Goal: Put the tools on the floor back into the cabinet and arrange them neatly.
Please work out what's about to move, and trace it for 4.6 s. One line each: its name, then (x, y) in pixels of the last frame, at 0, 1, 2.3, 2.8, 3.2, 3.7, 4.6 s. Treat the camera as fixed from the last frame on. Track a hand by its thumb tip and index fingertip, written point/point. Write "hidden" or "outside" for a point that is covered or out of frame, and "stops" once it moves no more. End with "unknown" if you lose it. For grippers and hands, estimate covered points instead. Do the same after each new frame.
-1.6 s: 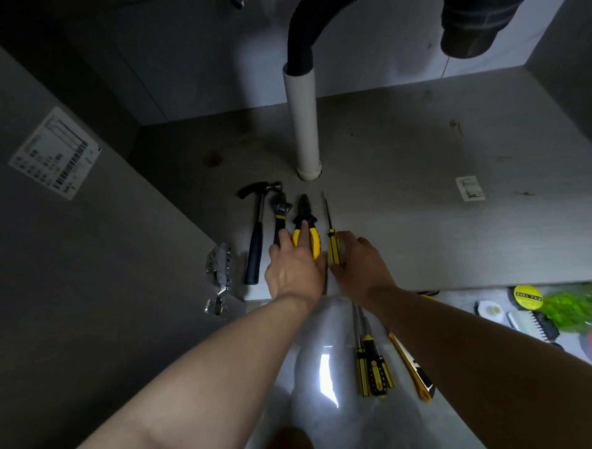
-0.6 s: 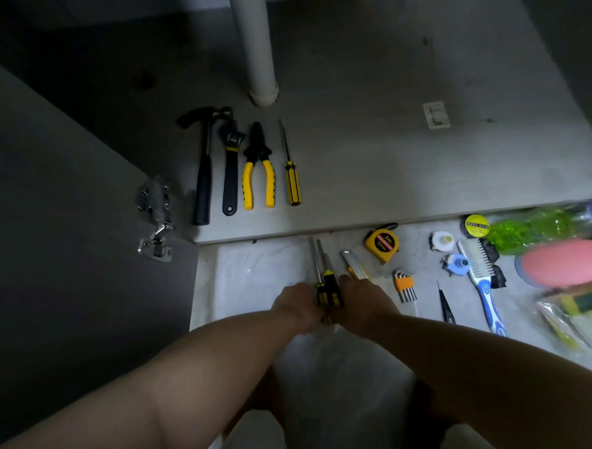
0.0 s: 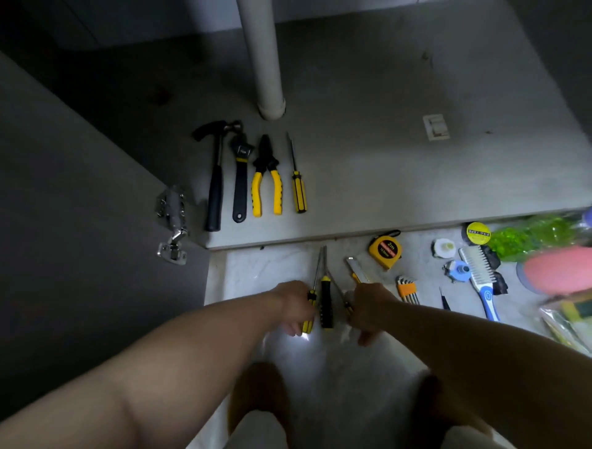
yellow striped flat screwdriver: (297, 177) (297, 177) (299, 171) (293, 169) (299, 168) (317, 166) (312, 167)
yellow striped medium screwdriver: (313, 293) (314, 173) (316, 173) (311, 174) (312, 175) (329, 173) (330, 173)
small yellow striped screwdriver: (343, 298) (346, 178) (333, 165) (333, 165) (339, 184) (350, 180) (350, 179)
left hand: (304, 314)/(305, 324) (319, 190)/(307, 180) (289, 217)/(305, 175) (287, 210)/(300, 175) (299, 212)/(326, 180) (310, 209)/(337, 163) (329, 209)/(342, 181)
right hand: (338, 330)/(353, 319) (348, 196)/(356, 199) (322, 207)/(312, 184) (318, 206)/(307, 189) (355, 201)/(349, 181) (353, 199)/(361, 188) (360, 202)/(368, 193)

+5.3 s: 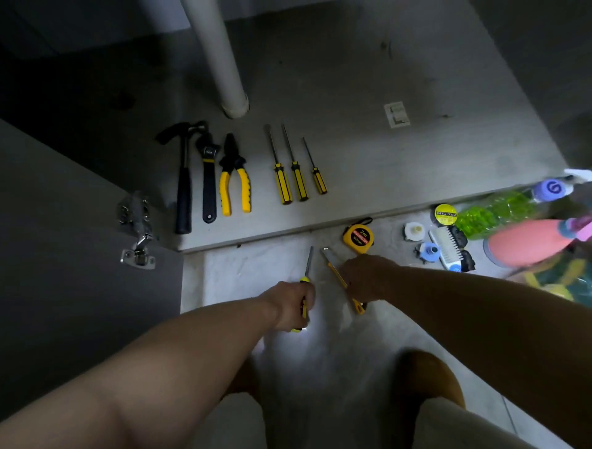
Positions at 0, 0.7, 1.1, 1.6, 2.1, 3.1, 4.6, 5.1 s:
thick black-handled screwdriver: (304, 289) (237, 158) (256, 167) stops
yellow and black utility knife: (343, 281) (308, 212) (334, 159) (328, 156) (329, 160) (335, 154) stops
yellow tape measure: (359, 238) (359, 238) (359, 238) (359, 238) (359, 238) (367, 259) (256, 135) (308, 131)
hex key set in orange holder: (380, 277) (380, 277) (380, 277) (380, 277) (380, 277) (380, 279) (307, 113) (307, 115)
left hand: (305, 317)/(309, 306) (263, 186)/(259, 172) (273, 203)/(272, 177) (265, 204)/(269, 175) (263, 205)/(264, 177) (344, 265)/(367, 238) (269, 139)/(257, 126) (317, 154)/(309, 117)
right hand: (355, 288)/(353, 289) (324, 244)/(333, 238) (333, 177)/(351, 183) (328, 176)/(350, 174) (329, 189)/(346, 169) (380, 292)/(377, 256) (315, 115)/(315, 111) (309, 142)/(303, 136)

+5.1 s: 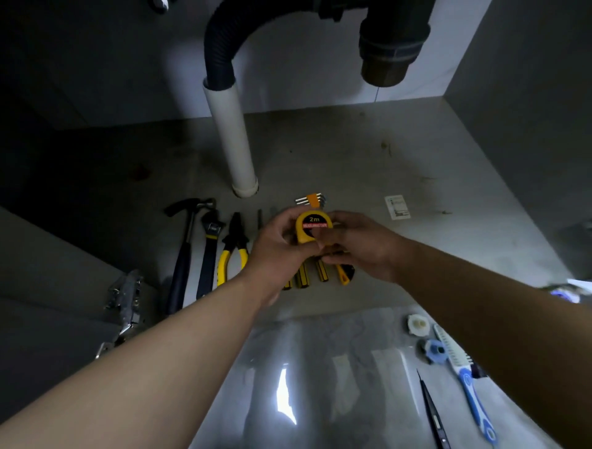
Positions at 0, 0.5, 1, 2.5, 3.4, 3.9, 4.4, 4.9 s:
yellow tape measure: (314, 227) (347, 200) stops
black voltage tester pen: (433, 414) (433, 414) (433, 414) (446, 391) (361, 249) (376, 255) stops
small white plastic cap: (418, 325) (418, 325) (418, 325) (402, 347) (318, 256) (378, 244) (384, 211) (377, 214)
left hand: (321, 247)/(315, 212) (288, 245)/(300, 236) (346, 271)/(363, 268) (402, 356)/(399, 332) (331, 262)/(322, 247) (374, 263)/(373, 242) (345, 275)/(351, 256) (347, 283)/(363, 253)
right hand: (313, 235)/(308, 228) (346, 200)/(353, 200) (398, 221)/(389, 219) (450, 408)/(461, 412) (362, 262)/(369, 260) (359, 250)/(368, 244) (382, 215)/(383, 208) (439, 273)/(431, 267)

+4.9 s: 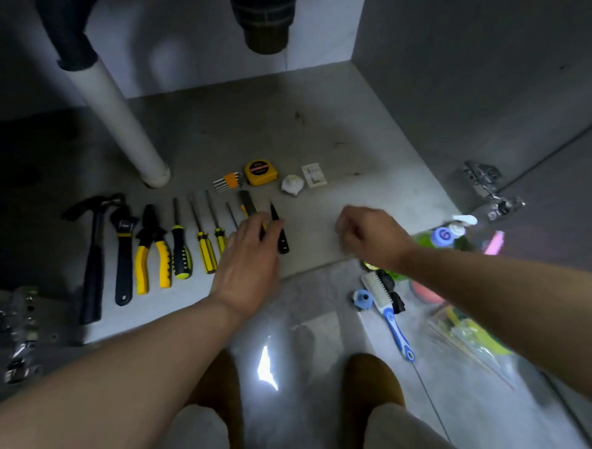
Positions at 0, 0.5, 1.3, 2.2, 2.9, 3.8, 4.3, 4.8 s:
small white plastic cap: (292, 184) (292, 184) (292, 184) (292, 184) (292, 184) (280, 189) stops
small blue plastic cap: (362, 299) (366, 295) (326, 271) (302, 217) (291, 215) (290, 210) (292, 215) (291, 217)
blue and white scrub brush: (388, 313) (385, 304) (375, 294) (349, 226) (320, 192) (314, 171) (320, 194) (311, 194)
left hand: (267, 255)/(278, 224) (360, 323)/(379, 296) (334, 287)/(336, 270) (302, 239)/(319, 216) (284, 244)/(297, 210) (287, 237)/(294, 205) (287, 245)/(296, 210) (278, 264)/(290, 238)
right hand: (347, 230)/(341, 225) (392, 335)/(399, 307) (381, 326)/(399, 323) (344, 249)/(356, 252) (326, 213)/(335, 198) (289, 209)/(286, 189) (323, 222)/(333, 210) (317, 223)/(328, 211)

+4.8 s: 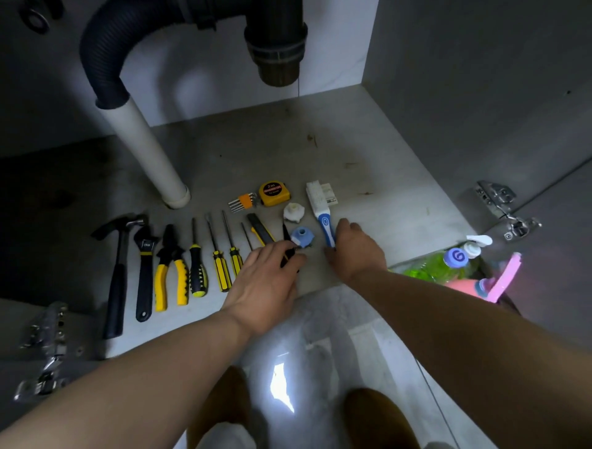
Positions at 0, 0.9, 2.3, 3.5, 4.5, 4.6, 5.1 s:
tape roll with yellow label: hidden (386, 276) (301, 258) (338, 245) (355, 244) stops
small black bundle: hidden (404, 322) (358, 225) (337, 205) stops
clear bag of sponges: (501, 348) (501, 348) (501, 348) (501, 348) (501, 348) (501, 348) (489, 348)
left hand: (290, 284)/(302, 258) (387, 318)/(403, 281) (316, 272)/(312, 245) (327, 260)/(327, 232) (469, 371)/(471, 358) (484, 389)/(474, 375) (470, 362)/(439, 332)
right hand: (328, 243)/(340, 231) (408, 346)/(401, 330) (368, 253)/(362, 243) (341, 249)/(349, 244) (549, 425)/(551, 423) (533, 408)/(551, 437) (494, 342)/(482, 344)

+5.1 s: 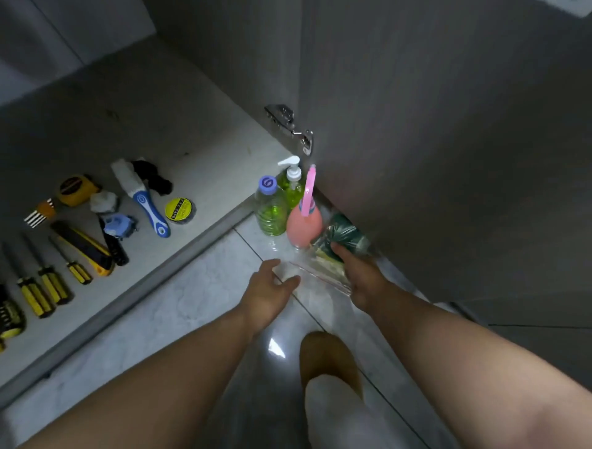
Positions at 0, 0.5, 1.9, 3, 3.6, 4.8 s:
clear bag of sponges: (331, 252) (282, 319) (69, 165) (126, 109) (128, 124) (131, 119)
pink spray bottle: (304, 220) (304, 220) (304, 220) (304, 220) (304, 220) (239, 255)
left hand: (300, 273)/(282, 257) (295, 300)/(289, 300) (65, 131)/(88, 141) (43, 136)/(47, 137) (71, 151)/(76, 146) (219, 209)/(203, 219)
right hand: (328, 246)/(328, 250) (295, 313)/(278, 312) (102, 169)/(107, 179) (145, 117)/(156, 115) (138, 113)/(167, 111) (265, 245)/(248, 225)

